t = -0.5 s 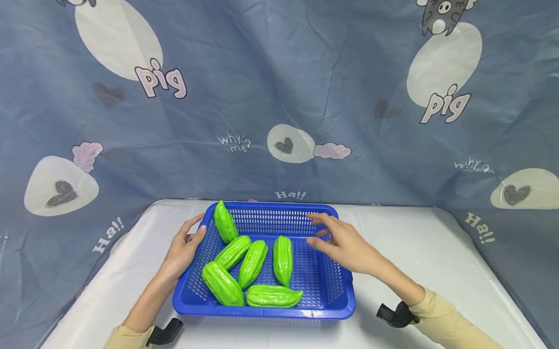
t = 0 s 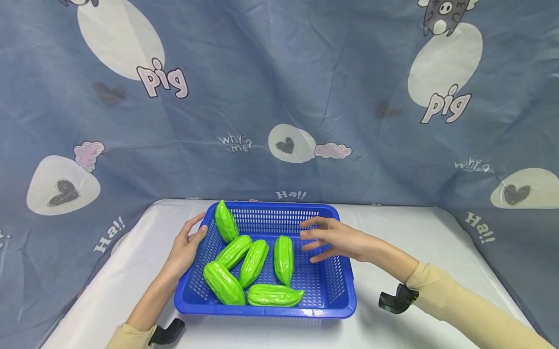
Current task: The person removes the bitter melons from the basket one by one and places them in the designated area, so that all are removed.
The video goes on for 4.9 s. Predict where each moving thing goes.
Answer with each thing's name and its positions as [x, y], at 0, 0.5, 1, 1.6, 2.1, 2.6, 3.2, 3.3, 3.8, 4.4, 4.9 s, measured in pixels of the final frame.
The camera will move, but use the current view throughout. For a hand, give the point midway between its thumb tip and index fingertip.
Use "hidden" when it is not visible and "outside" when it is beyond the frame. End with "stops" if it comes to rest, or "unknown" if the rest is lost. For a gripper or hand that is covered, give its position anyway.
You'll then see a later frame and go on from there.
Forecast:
green bitter melon: [284, 260] [284, 260] [284, 260] [284, 259] [284, 260] [286, 261] [283, 251] [284, 250] [296, 225] [334, 200] [358, 194]
right hand: [295, 232] [285, 235] [278, 243] [276, 253] [275, 253] [276, 249] [276, 237] [277, 235] [290, 207] [329, 184] [354, 181]

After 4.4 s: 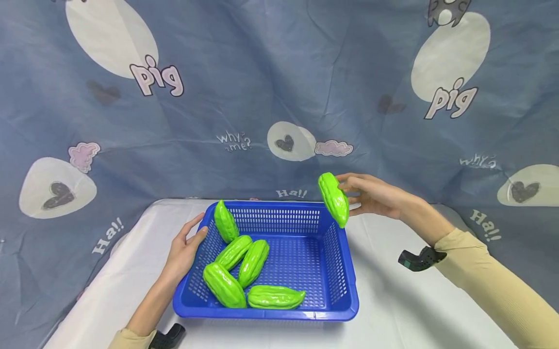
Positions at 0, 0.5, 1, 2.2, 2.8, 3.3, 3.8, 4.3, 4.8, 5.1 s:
green bitter melon: [335, 199] [360, 193] [361, 198] [348, 218] stops
right hand: [330, 183] [356, 179] [357, 187] [346, 205] [347, 206] [348, 207] [349, 207] [350, 207] [351, 205] [352, 201]

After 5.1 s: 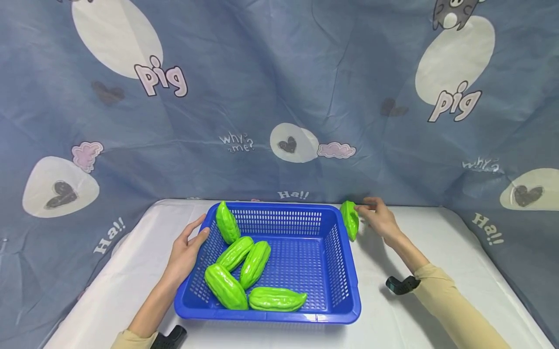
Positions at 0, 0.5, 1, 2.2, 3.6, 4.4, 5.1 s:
green bitter melon: [277, 300] [277, 300] [277, 300] [277, 300] [277, 300] [276, 298] [281, 274]
right hand: [354, 203] [345, 195] [322, 200] [266, 239] [253, 291] [254, 292] [260, 262]

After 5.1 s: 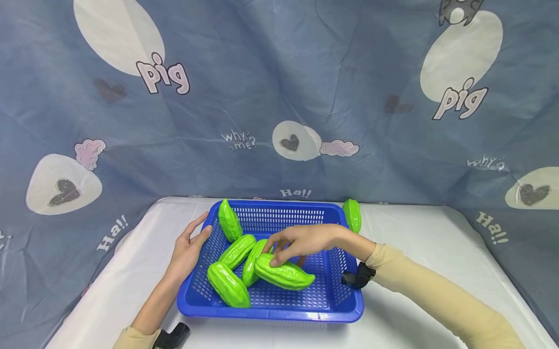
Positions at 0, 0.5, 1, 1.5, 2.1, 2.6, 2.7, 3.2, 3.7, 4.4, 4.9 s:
green bitter melon: [283, 272] [305, 248] [332, 228] [352, 218] [370, 215] [377, 217] [378, 217] [372, 220] stops
right hand: [262, 260] [288, 228] [318, 210] [341, 201] [364, 201] [373, 204] [373, 205] [370, 206] [368, 206] [370, 207] [372, 201]

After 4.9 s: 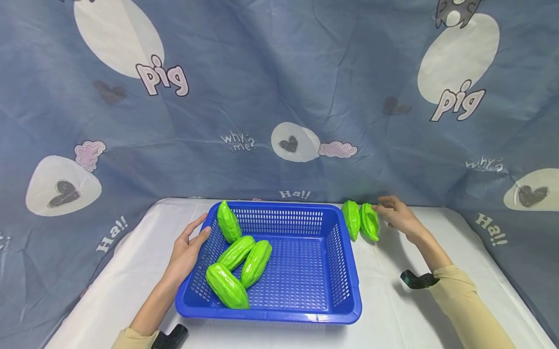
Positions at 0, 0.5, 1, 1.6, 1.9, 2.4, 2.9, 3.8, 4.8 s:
right hand: [371, 202] [352, 196] [327, 197] [289, 202] [278, 209] [262, 220] [257, 230] [254, 247] [250, 250]

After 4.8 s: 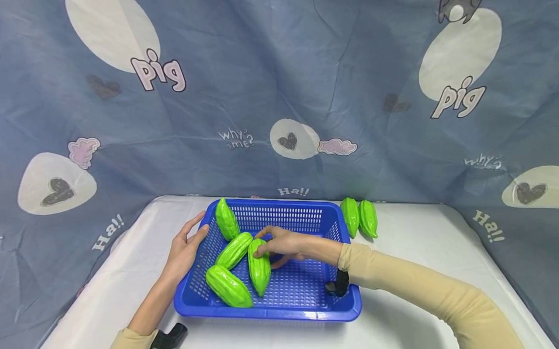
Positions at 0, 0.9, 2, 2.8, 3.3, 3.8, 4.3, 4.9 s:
green bitter melon: [259, 267] [259, 246] [324, 216] [365, 210] [381, 210] [390, 211] [389, 216] [385, 220]
right hand: [249, 248] [252, 224] [319, 199] [360, 194] [377, 194] [388, 196] [387, 202] [383, 205]

